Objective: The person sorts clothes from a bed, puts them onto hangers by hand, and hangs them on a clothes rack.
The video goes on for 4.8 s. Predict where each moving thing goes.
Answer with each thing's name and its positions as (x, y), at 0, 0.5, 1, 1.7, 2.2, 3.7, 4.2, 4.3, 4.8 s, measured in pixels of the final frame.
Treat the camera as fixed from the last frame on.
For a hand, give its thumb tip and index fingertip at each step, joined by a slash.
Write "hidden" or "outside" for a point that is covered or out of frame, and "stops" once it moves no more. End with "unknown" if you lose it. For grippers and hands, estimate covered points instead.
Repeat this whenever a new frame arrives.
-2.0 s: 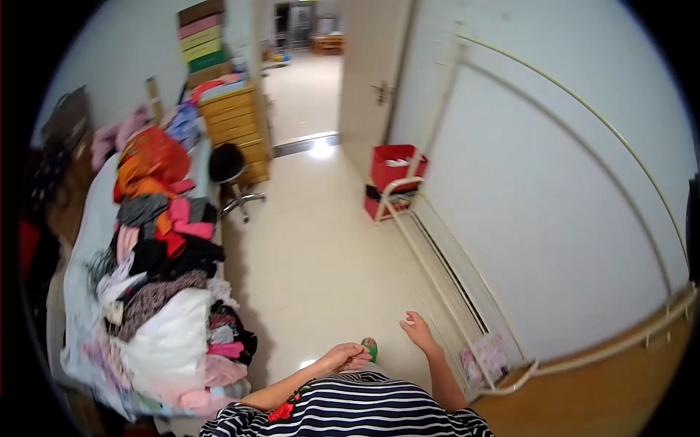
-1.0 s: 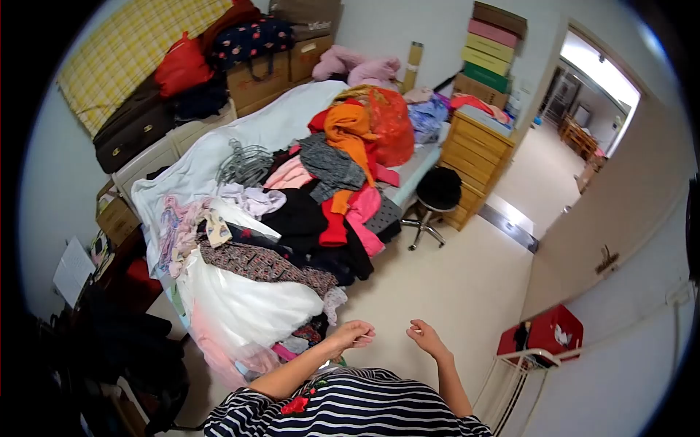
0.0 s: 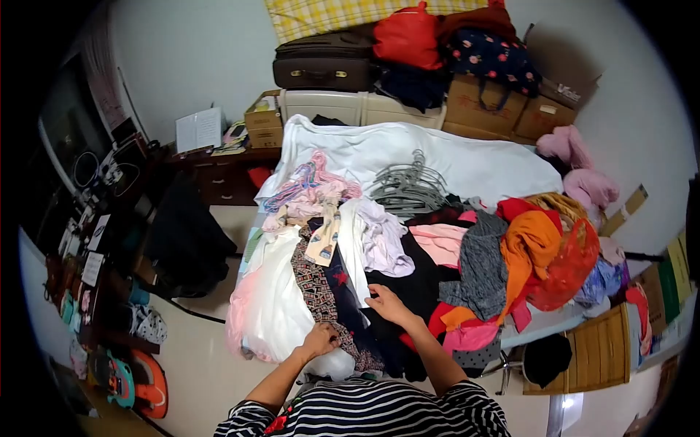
pale lavender T-shirt: (384, 240) (384, 240) (384, 240) (384, 240) (384, 240) (338, 290) (336, 289) (338, 290) (376, 279)
grey plastic hanger: hidden hidden hidden (405, 200) (407, 200) (410, 277) (403, 284) (412, 286) (432, 300)
left hand: (340, 342)/(337, 334) (310, 279)/(299, 257) (304, 241)/(295, 227) unknown
right hand: (365, 300)/(368, 286) (333, 253)/(340, 238) (334, 279)/(335, 279) (392, 200)/(398, 196) (406, 202)/(405, 199) (406, 273)/(412, 265) (412, 284)/(416, 283) (421, 286)/(425, 289) (430, 304)/(417, 295)

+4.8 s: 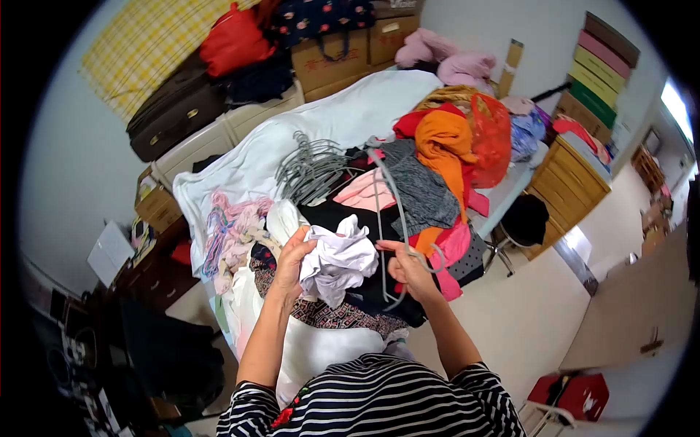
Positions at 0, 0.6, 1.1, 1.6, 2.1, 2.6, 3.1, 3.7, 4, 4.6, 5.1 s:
pale lavender T-shirt: (337, 259) (417, 247) (494, 290) (467, 266) (469, 277) (454, 253) (413, 236) (447, 263) (437, 256) (463, 243) (450, 241)
grey plastic hanger: (396, 240) (493, 224) (509, 241) (508, 269) (514, 245) (507, 234) (504, 248) (479, 249) (484, 255) (499, 260) (505, 260)
left hand: (316, 242)/(319, 231) (392, 225)/(398, 216) (489, 263)/(490, 255) (484, 251)/(485, 248) (452, 254)/(455, 253) (452, 219)/(453, 217) (427, 193)/(425, 192) (448, 216)/(447, 211) (459, 222)/(462, 217) (478, 240)/(483, 217) (432, 183)/(446, 199)
right hand: (397, 245)/(381, 247) (480, 227)/(478, 230) (505, 257)/(504, 259) (508, 274)/(512, 269) (507, 259)/(512, 256) (498, 246)/(502, 246) (513, 253)/(511, 258) (484, 257)/(482, 260) (490, 263)/(487, 265) (505, 269)/(500, 273) (514, 269)/(507, 276)

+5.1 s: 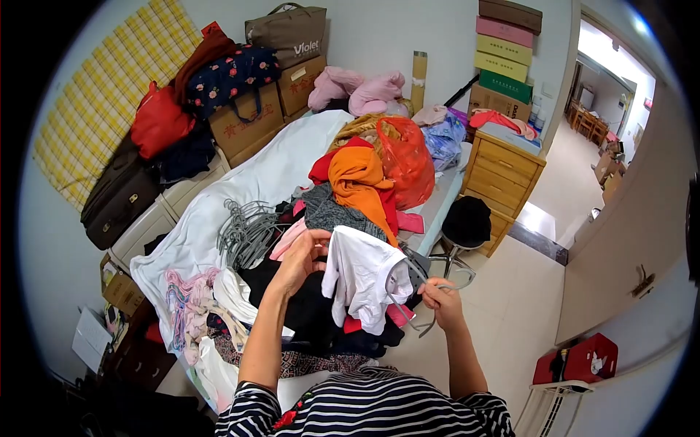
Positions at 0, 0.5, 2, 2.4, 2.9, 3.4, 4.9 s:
pale lavender T-shirt: (364, 273) (356, 287) (443, 227) (444, 219) (417, 213) (338, 218) (282, 262)
grey plastic hanger: (416, 279) (413, 284) (471, 241) (471, 230) (452, 212) (380, 209) (328, 240)
left hand: (309, 231)/(332, 240) (310, 223)/(325, 228) (441, 211)/(438, 212) (447, 194)/(442, 196) (435, 189)/(439, 176) (348, 271)/(370, 261) (255, 227)/(255, 236)
right hand: (427, 285)/(422, 293) (425, 291)/(421, 298) (479, 243)/(477, 246) (477, 232)/(477, 235) (458, 213)/(456, 218) (387, 210)/(386, 217) (337, 237)/(340, 243)

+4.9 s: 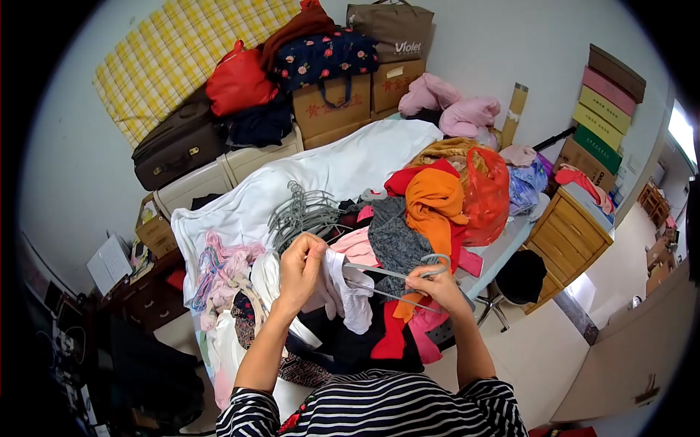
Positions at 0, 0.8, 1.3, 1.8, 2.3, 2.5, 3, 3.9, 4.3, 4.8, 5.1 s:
pale lavender T-shirt: (341, 290) (348, 287) (341, 295) (330, 285) (344, 295) (347, 293) (337, 301) (322, 318) (314, 316) (313, 311) (317, 307)
grey plastic hanger: (397, 279) (399, 276) (377, 272) (337, 233) (331, 248) (333, 246) (313, 257) (294, 287) (286, 293) (277, 287) (279, 281)
left hand: (323, 245)/(320, 253) (378, 264)/(371, 260) (365, 270)/(365, 263) (313, 237)/(312, 234) (306, 253)/(306, 251) (316, 249)/(316, 247) (313, 247)/(312, 249) (292, 280)/(290, 285) (284, 289)/(282, 291) (272, 283)/(271, 287) (274, 278)/(271, 280)
right hand: (408, 280)/(408, 286) (406, 278)/(404, 283) (384, 275)/(389, 273) (370, 293)/(368, 271) (424, 258)/(402, 247) (409, 252)/(390, 274) (364, 272)/(365, 281) (377, 298)/(383, 278) (377, 284)/(375, 272) stops

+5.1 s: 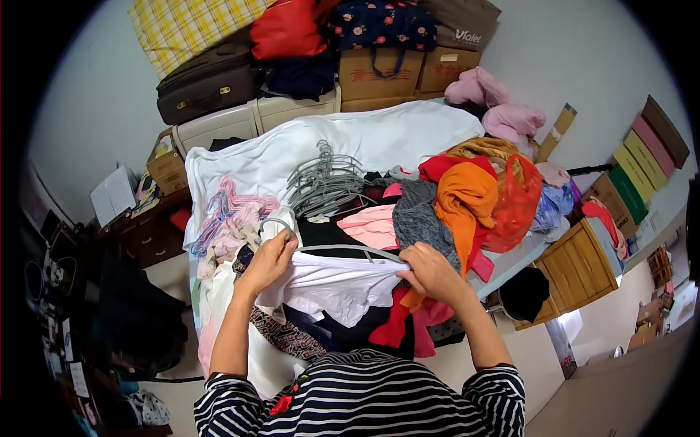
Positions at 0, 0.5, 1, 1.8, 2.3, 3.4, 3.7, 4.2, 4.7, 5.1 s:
pale lavender T-shirt: (337, 284) (336, 261) (340, 245) (352, 259) (360, 260) (421, 244) (433, 248) (455, 277) (496, 293) (495, 358)
grey plastic hanger: (301, 248) (307, 214) (306, 203) (316, 209) (336, 219) (417, 202) (433, 215) (460, 239) (497, 260) (503, 323)
left hand: (294, 243)/(290, 244) (305, 210)/(300, 210) (299, 198)/(294, 197) (309, 194)/(304, 196) (325, 204)/(322, 203) (376, 241)/(366, 197) (350, 221)/(352, 215) (389, 223)/(393, 217) (451, 246)/(445, 247) (463, 297)/(465, 293)
right hand: (401, 274)/(404, 261) (415, 242)/(415, 234) (419, 232)/(419, 224) (423, 261)/(422, 249) (434, 259)/(437, 254) (478, 233)/(478, 232) (495, 248)/(496, 248) (515, 266)/(513, 262) (544, 309)/(541, 307) (537, 391)/(532, 384)

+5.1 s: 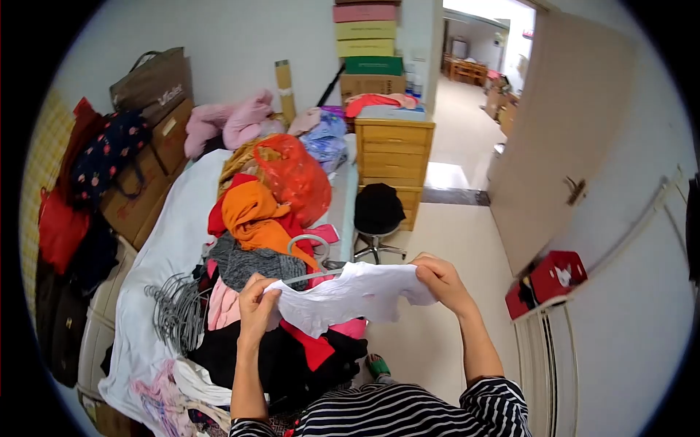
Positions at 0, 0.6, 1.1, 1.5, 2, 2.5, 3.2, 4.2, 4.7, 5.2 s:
pale lavender T-shirt: (350, 295) (422, 331) (552, 352) (600, 379) (634, 397) hidden hidden hidden hidden hidden
grey plastic hanger: (322, 272) (406, 288) (558, 317) (625, 338) (656, 376) hidden hidden hidden hidden hidden
left hand: (279, 291)/(279, 287) (359, 300)/(357, 291) (538, 316)/(536, 309) (615, 378)/(635, 351) unknown
right hand: (417, 270)/(408, 271) (518, 306)/(516, 311) (600, 364)/(593, 357) (630, 397)/(627, 392) unknown

